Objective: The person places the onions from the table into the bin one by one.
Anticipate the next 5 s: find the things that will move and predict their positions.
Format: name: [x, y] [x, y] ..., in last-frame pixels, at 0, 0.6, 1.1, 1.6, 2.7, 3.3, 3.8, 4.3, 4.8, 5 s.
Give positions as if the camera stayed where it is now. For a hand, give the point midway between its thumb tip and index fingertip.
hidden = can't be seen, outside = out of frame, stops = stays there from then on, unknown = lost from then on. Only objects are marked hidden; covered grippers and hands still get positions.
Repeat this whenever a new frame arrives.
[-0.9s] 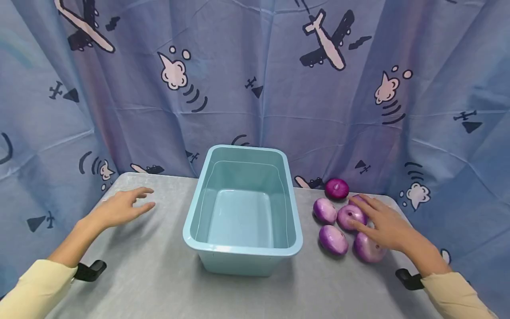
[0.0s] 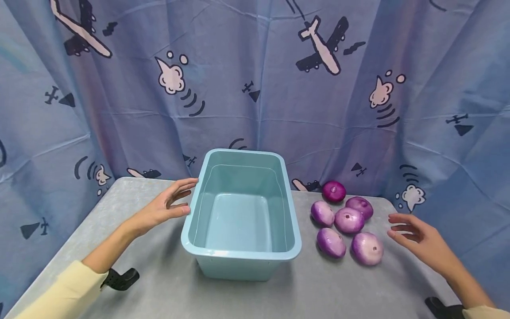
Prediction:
large pale purple onion: [367, 249] [367, 249] [367, 249] [366, 248] [375, 242] [374, 211] [342, 201] [314, 192] [289, 189] [271, 201]
right hand: [396, 224] [391, 234] [381, 240] [372, 240] [381, 234] [383, 208] [351, 197] [324, 188] [300, 184] [296, 186]

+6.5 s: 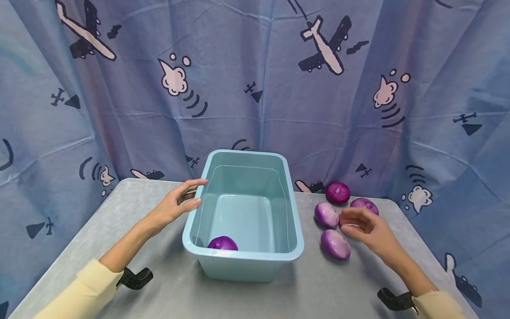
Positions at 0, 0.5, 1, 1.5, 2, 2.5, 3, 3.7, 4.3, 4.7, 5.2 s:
purple and white onion: [335, 245] [335, 245] [335, 243] [333, 243] [333, 241] [338, 230] [339, 217] [331, 204] [318, 193] [300, 191] [286, 193]
right hand: [350, 219] [348, 233] [342, 238] [337, 237] [336, 234] [343, 225] [346, 212] [337, 199] [324, 189] [306, 188] [292, 189]

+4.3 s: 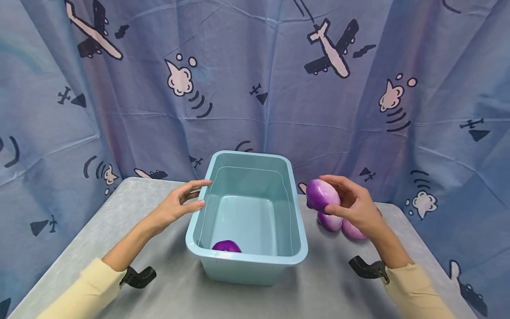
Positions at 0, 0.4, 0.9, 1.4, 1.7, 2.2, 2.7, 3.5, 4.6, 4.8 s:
purple and white onion: [323, 196] [304, 194] [291, 195] [253, 247] stops
right hand: [329, 193] [311, 190] [297, 192] [307, 192] [325, 195] [346, 206] [359, 212] [376, 217] [368, 221] [368, 221]

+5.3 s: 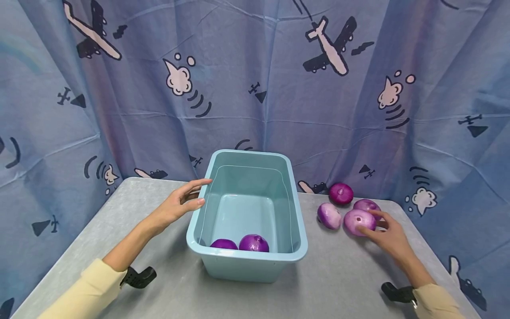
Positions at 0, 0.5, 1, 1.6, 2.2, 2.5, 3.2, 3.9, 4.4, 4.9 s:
light purple onion: [359, 223] [365, 216] [367, 209] [347, 198] [328, 190] [320, 186] [297, 186] [247, 202] stops
right hand: [371, 219] [376, 214] [380, 206] [362, 196] [343, 186] [334, 182] [312, 183] [318, 191] [341, 202] [358, 206]

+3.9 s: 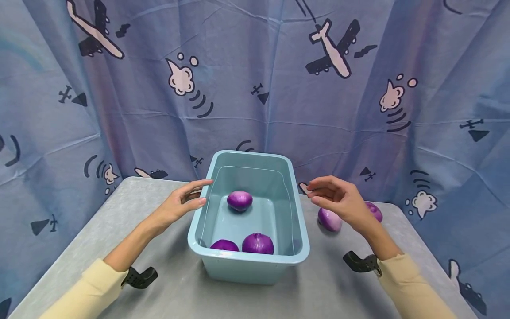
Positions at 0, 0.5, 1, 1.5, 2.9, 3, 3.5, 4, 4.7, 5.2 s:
purple and white onion: [329, 220] [329, 220] [329, 220] [329, 220] [329, 218] [330, 218] [329, 217] [336, 213] [340, 206] [339, 197]
right hand: [320, 193] [343, 204] [359, 209] [365, 213] [338, 211] [338, 211] [337, 211] [345, 208] [348, 202] [349, 194]

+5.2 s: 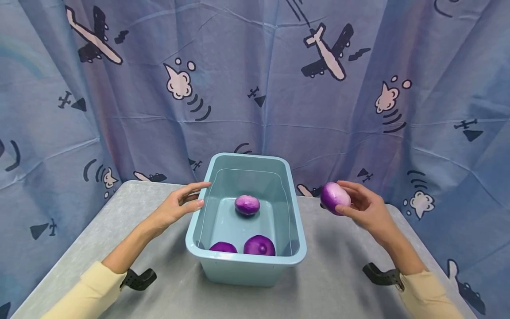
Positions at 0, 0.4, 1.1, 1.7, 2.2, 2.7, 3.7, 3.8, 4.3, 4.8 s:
purple and white onion: [335, 198] [328, 190] [303, 187] [283, 199] [239, 234] stops
right hand: [345, 194] [339, 186] [313, 184] [300, 188] [317, 194] [337, 202] [384, 212] [387, 213] [386, 210] [381, 208]

